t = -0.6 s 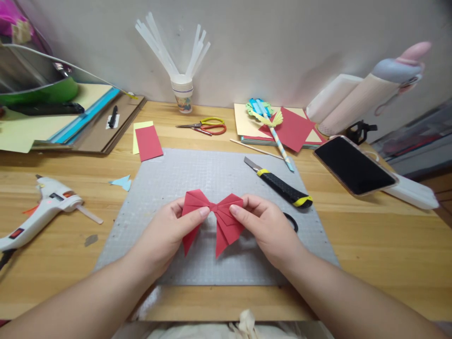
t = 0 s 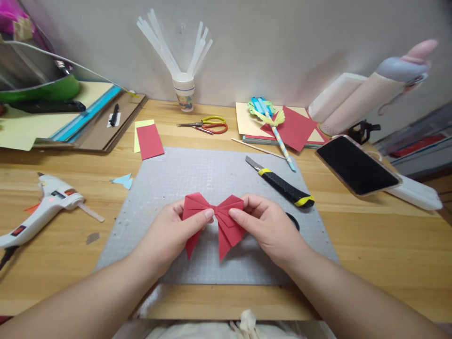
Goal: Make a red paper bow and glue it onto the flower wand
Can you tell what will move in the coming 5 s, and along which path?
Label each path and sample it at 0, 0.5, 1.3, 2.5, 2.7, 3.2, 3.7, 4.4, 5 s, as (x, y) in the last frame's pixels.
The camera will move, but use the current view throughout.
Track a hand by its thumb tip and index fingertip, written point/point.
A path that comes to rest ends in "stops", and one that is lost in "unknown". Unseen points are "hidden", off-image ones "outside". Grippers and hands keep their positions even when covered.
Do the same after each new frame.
red paper bow: (215, 212) (213, 213) (218, 226) (227, 241) (230, 244) (229, 257) (227, 239) (234, 247) (243, 267)
left hand: (216, 210)/(210, 218) (214, 210)/(207, 218) (217, 219)/(211, 228) (208, 228)/(225, 215) (211, 233)/(224, 223) (216, 241)/(208, 249) (211, 210)/(202, 203) (219, 213)/(205, 217) (223, 222)/(211, 230)
right hand: (228, 209)/(235, 217) (227, 222)/(223, 209) (233, 221)/(236, 229) (225, 232)/(230, 236) (227, 233)/(233, 240) (231, 251)/(235, 254) (228, 231)/(236, 235) (222, 220)/(224, 214) (218, 233)/(224, 243)

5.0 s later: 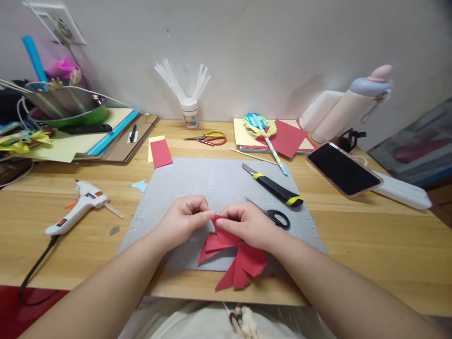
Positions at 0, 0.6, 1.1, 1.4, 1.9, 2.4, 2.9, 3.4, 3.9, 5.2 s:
red paper bow: (235, 249) (234, 235) (234, 237) stops
white hot glue gun: (80, 207) (120, 213) (148, 218) (162, 220) (163, 221) (163, 220) (162, 220) (163, 220) hidden (162, 217)
right hand: (216, 222)/(221, 231) (219, 207)/(223, 216) (219, 210)/(223, 221) (220, 212)/(223, 222) stops

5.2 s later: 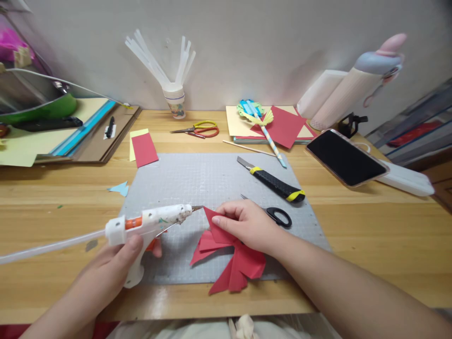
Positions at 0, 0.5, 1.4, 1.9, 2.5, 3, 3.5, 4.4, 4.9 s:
red paper bow: (232, 250) (227, 239) (232, 239) (204, 186) (216, 222) (214, 219) (213, 222) (211, 226) (210, 229)
white hot glue gun: (148, 226) (125, 222) (63, 209) stops
right hand: (214, 220)/(217, 232) (213, 212)/(211, 218) (220, 203)/(229, 205) (231, 194)/(218, 182) (222, 210)/(222, 216) (217, 210)/(217, 222) (215, 214)/(218, 223) (210, 221)/(214, 225) (210, 227)/(213, 229)

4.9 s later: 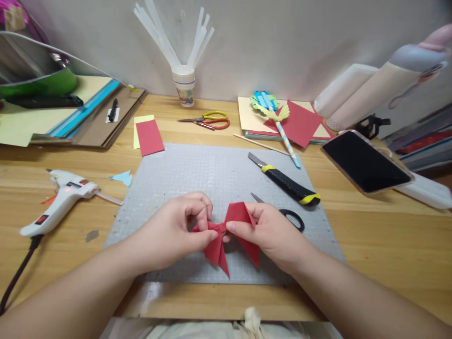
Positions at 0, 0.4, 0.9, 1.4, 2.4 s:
red paper bow: (222, 230) (223, 226) (234, 204) (230, 210) (233, 204)
left hand: (215, 232)/(203, 239) (217, 223)/(205, 232) (218, 204)/(213, 212) (219, 207)/(218, 212) (217, 203)/(208, 217)
right hand: (222, 228)/(225, 229) (225, 219)/(227, 225) (237, 199)/(235, 203) (231, 207)/(231, 215) (236, 202)/(236, 210)

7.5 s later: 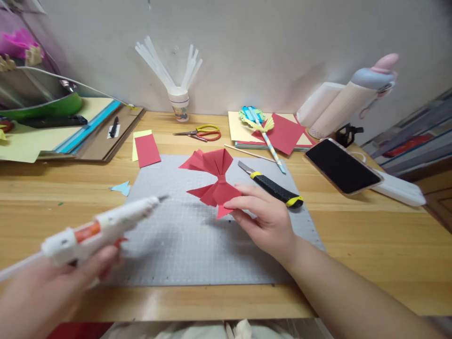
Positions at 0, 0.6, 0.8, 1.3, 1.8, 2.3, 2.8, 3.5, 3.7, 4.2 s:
red paper bow: (220, 182) (200, 218) (204, 218) (203, 217) (206, 222) (207, 226) stops
white hot glue gun: (96, 238) (58, 211) stops
right hand: (234, 211)/(225, 211) (226, 217)/(224, 224) (232, 221)/(231, 227) (218, 216)/(220, 222) (214, 225)/(221, 227) (221, 225)/(226, 229) (224, 227)/(229, 232) (219, 223)/(222, 229) stops

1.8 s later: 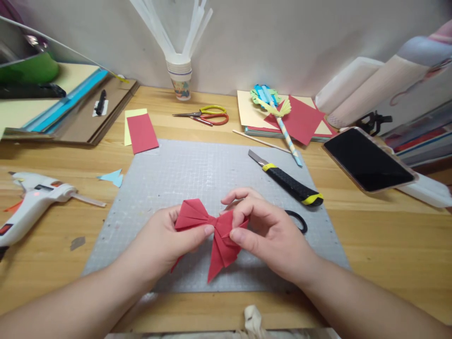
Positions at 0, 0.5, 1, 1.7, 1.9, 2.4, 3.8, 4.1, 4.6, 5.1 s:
red paper bow: (215, 226) (218, 231) (220, 232) (220, 230) (219, 230) (220, 231) (209, 214) (210, 216) stops
left hand: (216, 225)/(199, 234) (220, 234)/(210, 243) (222, 235)/(213, 241) (222, 231)/(210, 238) (221, 231)/(209, 239) (223, 238)/(212, 241) (209, 215)/(205, 216) (212, 216)/(206, 221) (216, 218)/(209, 222) (214, 219)/(210, 221)
right hand: (228, 232)/(237, 235) (234, 230)/(243, 237) (237, 232)/(246, 240) (231, 227)/(237, 236) (230, 227)/(237, 236) (231, 229)/(238, 238) (227, 217)/(217, 214) (227, 215)/(214, 218) (228, 214)/(218, 222) (225, 218)/(216, 230)

